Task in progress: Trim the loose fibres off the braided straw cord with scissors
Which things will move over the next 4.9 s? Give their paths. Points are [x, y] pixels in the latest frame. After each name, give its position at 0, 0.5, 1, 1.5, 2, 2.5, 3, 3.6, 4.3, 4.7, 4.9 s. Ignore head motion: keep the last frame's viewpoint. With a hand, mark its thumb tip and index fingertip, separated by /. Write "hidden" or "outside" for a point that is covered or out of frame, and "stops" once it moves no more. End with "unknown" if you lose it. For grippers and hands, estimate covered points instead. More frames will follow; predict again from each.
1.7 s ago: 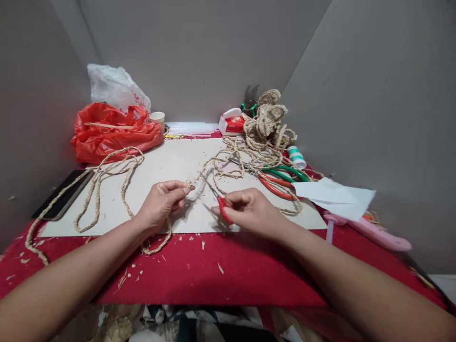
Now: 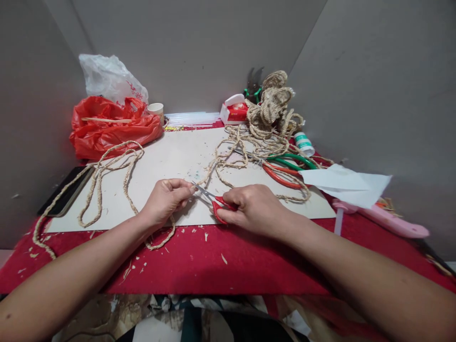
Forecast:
red-handled scissors: [213, 200] [213, 201] [227, 171] [227, 169] [243, 159] [211, 205] [211, 195] [210, 193] [211, 188] [216, 182] [217, 183]
braided straw cord: [196, 187] [197, 192] [200, 181] [204, 196] [199, 184] [191, 176] [192, 178] [192, 179] [189, 177] [190, 170] [189, 172]
left hand: [197, 190]/[196, 194] [199, 194]/[198, 198] [199, 186]/[197, 191] [208, 204]/[207, 196] [200, 191]/[201, 191] [192, 183]/[193, 179] [194, 185]/[192, 179] [194, 184]/[191, 179] [190, 184]/[189, 180] [189, 180]/[194, 178] [189, 178]/[195, 179]
right hand: [220, 210]/[231, 216] [219, 210]/[234, 220] [219, 178]/[216, 192] [219, 177]/[208, 187] [232, 169]/[221, 188] [215, 200]/[222, 236] [220, 189]/[224, 223] [218, 188]/[223, 218] [215, 189]/[232, 211] [221, 183]/[230, 209] [219, 187]/[228, 212]

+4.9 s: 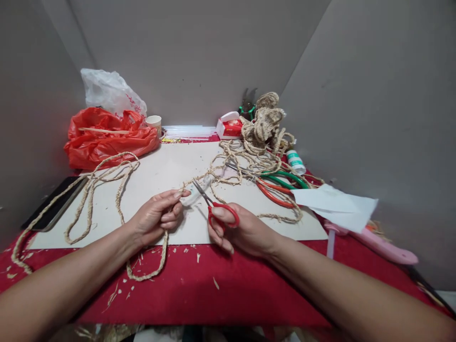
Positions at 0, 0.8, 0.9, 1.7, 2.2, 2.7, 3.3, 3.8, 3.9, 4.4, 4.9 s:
red-handled scissors: [210, 204] [207, 209] [207, 212] [203, 212] [202, 215] [203, 215] [205, 212] [203, 211] [205, 212] [197, 222] [189, 229]
braided straw cord: [183, 190] [183, 192] [185, 192] [186, 198] [186, 200] [186, 203] [186, 199] [187, 201] [187, 201] [184, 201] [187, 214]
left hand: [183, 197]/[189, 197] [183, 198]/[190, 198] [184, 199]/[190, 198] [191, 205]/[191, 202] [190, 205]/[190, 204] [192, 207]/[192, 208] [189, 203]/[190, 203] [191, 206]/[190, 206] [191, 207]/[190, 205] [183, 204]/[189, 197] [189, 212]/[196, 222]
right hand: [212, 210]/[221, 234] [212, 223]/[223, 225] [213, 223]/[221, 221] [206, 222]/[217, 219] [206, 224]/[218, 227] [207, 225]/[217, 225] [211, 222]/[225, 232] [211, 223]/[223, 228] [212, 223]/[225, 231] [194, 233]/[217, 238] [188, 238]/[196, 263]

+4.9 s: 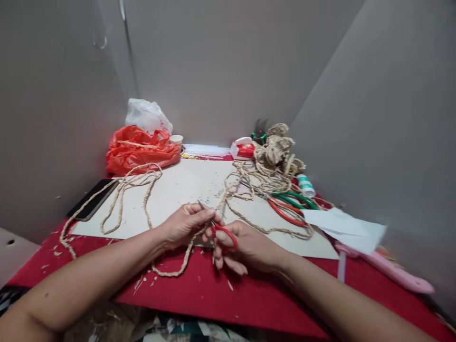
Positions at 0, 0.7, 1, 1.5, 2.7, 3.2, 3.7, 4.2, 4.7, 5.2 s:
red-handled scissors: [214, 226] [207, 215] [217, 219] [231, 208] [224, 215] [224, 219] [225, 220] [223, 220] [241, 197] [252, 191]
braided straw cord: [212, 214] [205, 200] [214, 209] [204, 201] [211, 204] [211, 209] [210, 209] [211, 211] [213, 208] [225, 223]
left hand: [216, 211]/[220, 222] [210, 201]/[209, 213] [221, 218]/[218, 216] [207, 204]/[207, 207] [213, 209]/[211, 209] [214, 212]/[213, 216] [213, 211]/[211, 215] [214, 213]/[209, 214] [213, 211]/[214, 212] [222, 226]/[222, 230]
right hand: [215, 231]/[218, 257] [220, 229]/[215, 223] [222, 228]/[226, 236] [231, 220]/[235, 228] [229, 227]/[239, 232] [229, 231]/[239, 234] [230, 232]/[240, 237] [230, 231]/[240, 239] [232, 204]/[244, 221] [246, 194]/[240, 206]

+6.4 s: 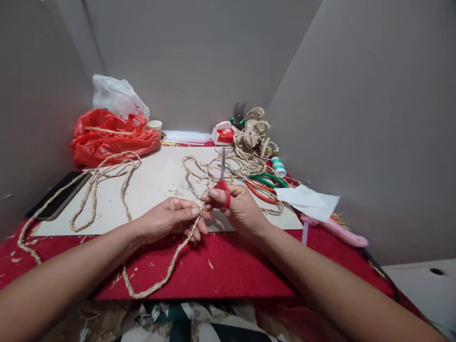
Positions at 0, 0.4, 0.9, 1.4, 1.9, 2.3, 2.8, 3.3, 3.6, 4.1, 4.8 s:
red-handled scissors: [222, 181] [222, 179] [209, 209] [207, 206] [209, 204] [210, 202] [208, 201] [213, 198] [211, 202] [203, 207] [204, 208]
braided straw cord: [202, 210] [200, 204] [186, 188] [185, 188] [185, 186] [187, 185] [186, 186] [185, 184] [181, 184] [183, 187] [187, 192]
left hand: [202, 210]/[208, 221] [200, 213]/[202, 214] [189, 195]/[191, 190] [188, 195]/[189, 189] [188, 194]/[189, 189] [188, 191]/[190, 190] [189, 189]/[190, 190] [187, 189]/[191, 188] [186, 188]/[190, 188] [191, 188]/[190, 194] [190, 193]/[191, 207]
right hand: [209, 191]/[205, 199] [213, 189]/[206, 200] [216, 212]/[224, 242] [214, 203]/[219, 237] [215, 199]/[226, 230] [218, 198]/[231, 231] [215, 197]/[228, 229] [217, 198]/[234, 224] [213, 208]/[226, 231] [196, 215]/[211, 236] [206, 218]/[221, 224]

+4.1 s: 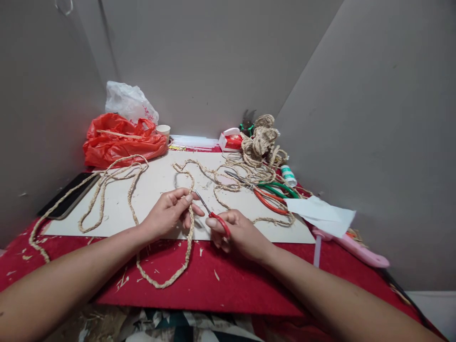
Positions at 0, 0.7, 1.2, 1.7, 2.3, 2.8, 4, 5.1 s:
red-handled scissors: [212, 215] [212, 216] [213, 216] [214, 219] [214, 219] [225, 190] [235, 154] [241, 176]
braided straw cord: [191, 194] [196, 199] [197, 200] [195, 205] [196, 206] [203, 209] [196, 214] [194, 192]
left hand: [199, 195]/[198, 201] [198, 200]/[199, 214] [199, 204]/[195, 218] [197, 208]/[190, 222] [198, 211]/[193, 224] [204, 214]/[213, 222] [204, 222]/[199, 229] [196, 198]/[194, 197]
right hand: [204, 223]/[219, 246] [213, 226]/[229, 233] [216, 228]/[231, 234] [218, 229]/[235, 239] [219, 230]/[231, 242] [221, 194]/[216, 212] [238, 144]/[230, 167] [231, 181]/[224, 201]

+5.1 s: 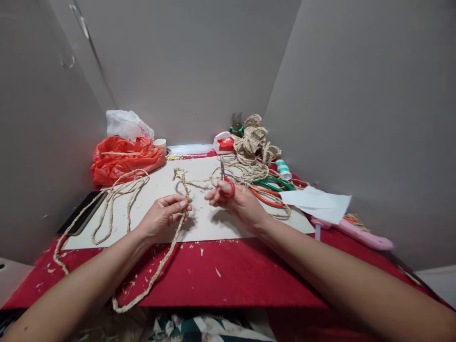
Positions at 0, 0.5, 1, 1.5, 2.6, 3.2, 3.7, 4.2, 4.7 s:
red-handled scissors: [224, 179] [204, 214] [205, 211] [205, 208] [206, 210] [205, 211] [204, 210] [207, 209] [202, 225]
right hand: [216, 183]/[213, 202] [209, 215]/[218, 244] [212, 208]/[222, 237] [208, 210]/[225, 231] [211, 208]/[226, 232] [212, 212]/[225, 237] [208, 209]/[223, 231] [212, 211]/[227, 233] [205, 223]/[221, 249]

